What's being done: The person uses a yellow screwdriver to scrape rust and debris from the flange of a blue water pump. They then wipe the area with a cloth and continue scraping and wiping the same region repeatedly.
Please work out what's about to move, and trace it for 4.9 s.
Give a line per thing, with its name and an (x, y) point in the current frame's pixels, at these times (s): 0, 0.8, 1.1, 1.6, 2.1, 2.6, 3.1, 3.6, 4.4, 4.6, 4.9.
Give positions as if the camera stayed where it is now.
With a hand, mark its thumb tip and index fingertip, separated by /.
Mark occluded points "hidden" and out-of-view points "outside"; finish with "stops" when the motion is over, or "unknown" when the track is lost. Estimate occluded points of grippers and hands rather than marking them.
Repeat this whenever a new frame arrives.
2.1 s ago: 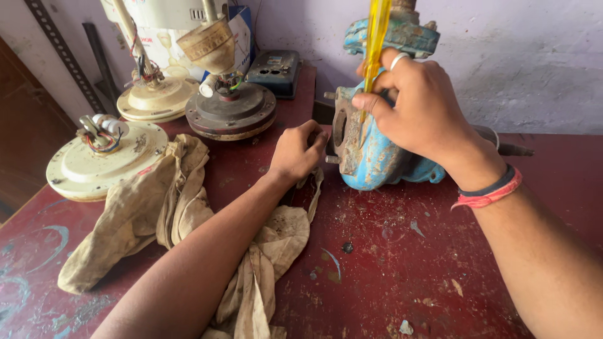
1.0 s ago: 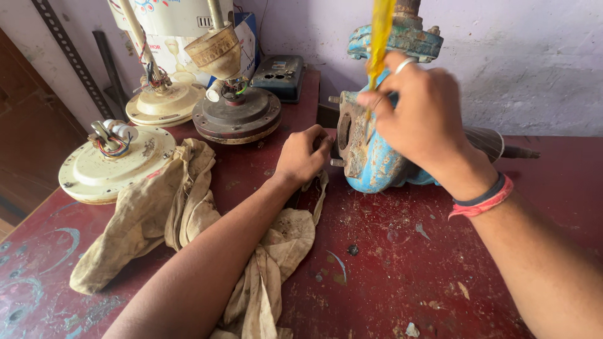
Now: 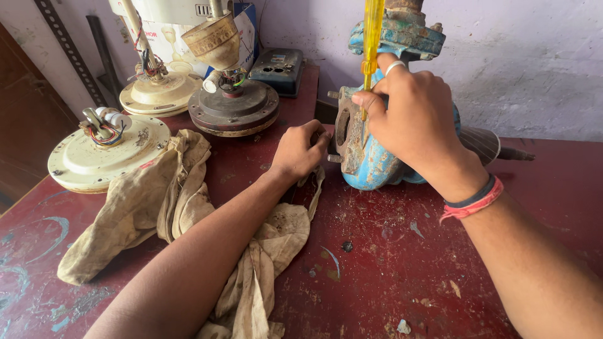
yellow screwdriver: (370, 57) (380, 51) (378, 49) (376, 56) (381, 55) (372, 58) (371, 62) (378, 56) (361, 51) (330, 69) (278, 131)
left hand: (326, 137)/(322, 139) (327, 136)/(322, 139) (326, 136)/(321, 139) (325, 135)/(321, 138) (325, 134)/(321, 139) (324, 134)/(322, 136) (324, 136)/(322, 137) (316, 108)/(317, 114) (376, 105)/(366, 107) (366, 120)/(354, 113) (337, 153)/(334, 148)
right hand: (358, 93)/(376, 67) (355, 96)/(373, 68) (356, 96)/(383, 95) (358, 102)/(381, 105) (361, 95)/(379, 100) (358, 97)/(378, 77) (359, 98)/(380, 87) (361, 93)/(383, 84) (385, 65)/(397, 86) (389, 69)/(396, 87) (384, 71)/(393, 89)

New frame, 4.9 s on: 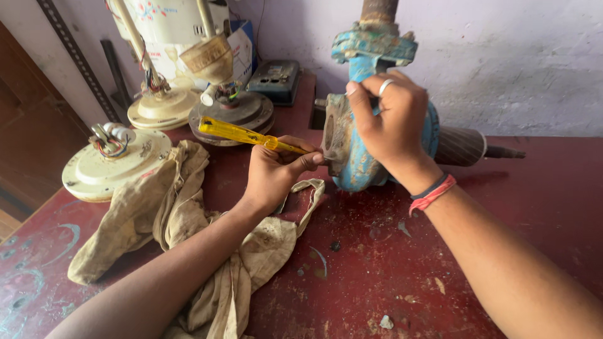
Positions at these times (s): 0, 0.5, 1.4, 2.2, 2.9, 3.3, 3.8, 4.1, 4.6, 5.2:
yellow screwdriver: (264, 141) (275, 167) (332, 190) (357, 234) (323, 247) (320, 243) (332, 248) (334, 249) (332, 248) (333, 241)
left hand: (319, 158)/(316, 155) (327, 166)/(318, 164) (322, 182)/(326, 161) (321, 173)/(327, 168) (339, 182)/(347, 205) (330, 177)/(343, 187) (334, 176)/(346, 182) (335, 172)/(345, 181) (336, 170)/(347, 180) (338, 166)/(346, 179)
right hand: (351, 83)/(361, 99) (352, 89)/(367, 112) (349, 179)/(331, 167) (335, 210)/(339, 206) (348, 194)/(352, 196) (326, 229)/(324, 211) (328, 237)/(320, 228) (334, 233)/(322, 226) (333, 229)/(323, 224) (332, 227)/(321, 225)

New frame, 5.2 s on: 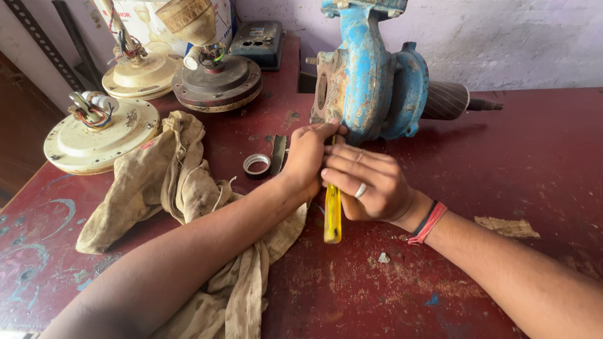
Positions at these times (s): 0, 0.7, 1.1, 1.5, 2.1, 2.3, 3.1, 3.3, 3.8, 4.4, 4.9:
yellow screwdriver: (334, 191) (339, 198) (335, 198) (336, 190) (343, 197) (343, 196) (344, 203) (344, 202) (343, 196) (344, 206) (346, 203)
right hand: (334, 176)/(323, 174) (320, 251)/(333, 224) (323, 248)/(337, 220) (318, 249)/(334, 218) (330, 253)/(345, 224) (326, 249)/(342, 225) (327, 255)/(342, 228) (330, 246)/(346, 224) (331, 248)/(346, 226) (333, 250)/(345, 228) (336, 248)/(350, 226)

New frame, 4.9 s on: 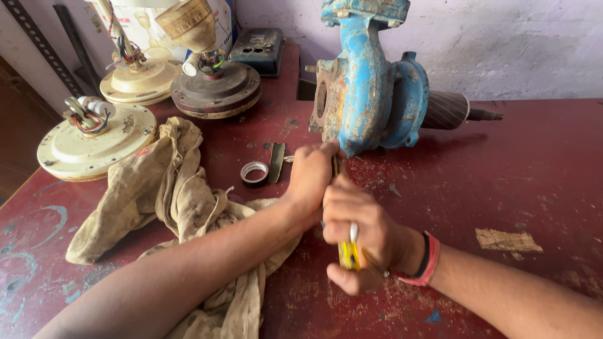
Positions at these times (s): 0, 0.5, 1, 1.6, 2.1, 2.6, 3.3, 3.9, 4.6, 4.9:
yellow screwdriver: (345, 215) (344, 202) (346, 207) (349, 205) (350, 212) (346, 220) (341, 207) (344, 212) (343, 201) (347, 199)
right hand: (335, 262)/(349, 240) (331, 261)/(347, 237) (329, 265)/(345, 243) (333, 269)/(347, 239) (337, 269)/(348, 242) (333, 273)/(346, 245) (323, 272)/(340, 242) (332, 261)/(350, 239) (328, 263)/(341, 238) (333, 260)/(346, 236)

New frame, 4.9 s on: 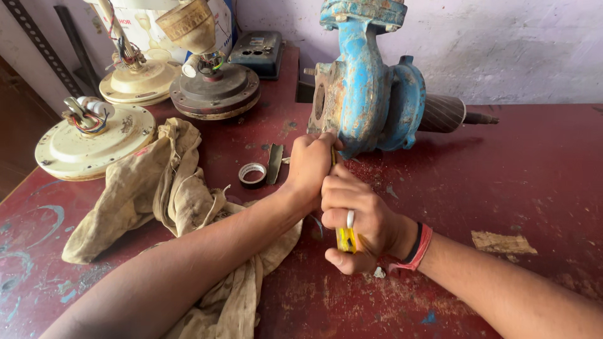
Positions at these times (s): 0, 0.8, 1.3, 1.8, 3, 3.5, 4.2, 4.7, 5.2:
yellow screwdriver: (342, 201) (342, 210) (342, 220) (340, 215) (343, 234) (347, 224) (342, 223) (340, 197) (351, 188)
stained beige cloth: (182, 195) (182, 195) (182, 195) (182, 195) (182, 195) (182, 195) (185, 184) (210, 219) (246, 221)
left hand: (331, 138)/(339, 157) (332, 140)/(339, 158) (334, 144)/(341, 160) (333, 139)/(341, 157) (345, 151)/(347, 179) (358, 178)/(349, 206) (293, 222)/(287, 207) (283, 176)/(267, 175) (307, 224)/(344, 164)
right hand: (328, 261)/(341, 238) (324, 267)/(341, 244) (327, 273)/(344, 245) (326, 264)/(344, 241) (336, 272)/(341, 255) unknown

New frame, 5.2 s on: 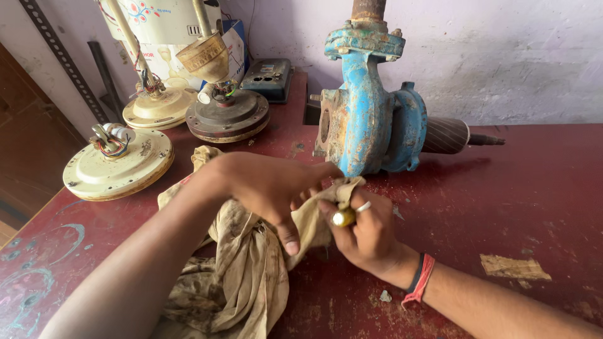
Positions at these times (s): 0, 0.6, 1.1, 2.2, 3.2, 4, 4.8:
yellow screwdriver: (347, 217) (342, 214) (336, 219) (330, 222) (328, 224) (325, 225) (324, 228)
stained beige cloth: (240, 250) (248, 243) (255, 232) (251, 245) stops
left hand: (302, 253)/(340, 191) (322, 146)/(334, 127) (322, 137)/(317, 118) (329, 144)/(331, 134) (324, 150)/(333, 133) (319, 153)/(338, 141) (321, 160)/(335, 159)
right hand: (322, 203)/(326, 199) (313, 203)/(329, 196) (306, 214)/(324, 214) (299, 223)/(312, 215) (297, 228)/(310, 222) (297, 231)/(314, 229) (294, 235)/(307, 228)

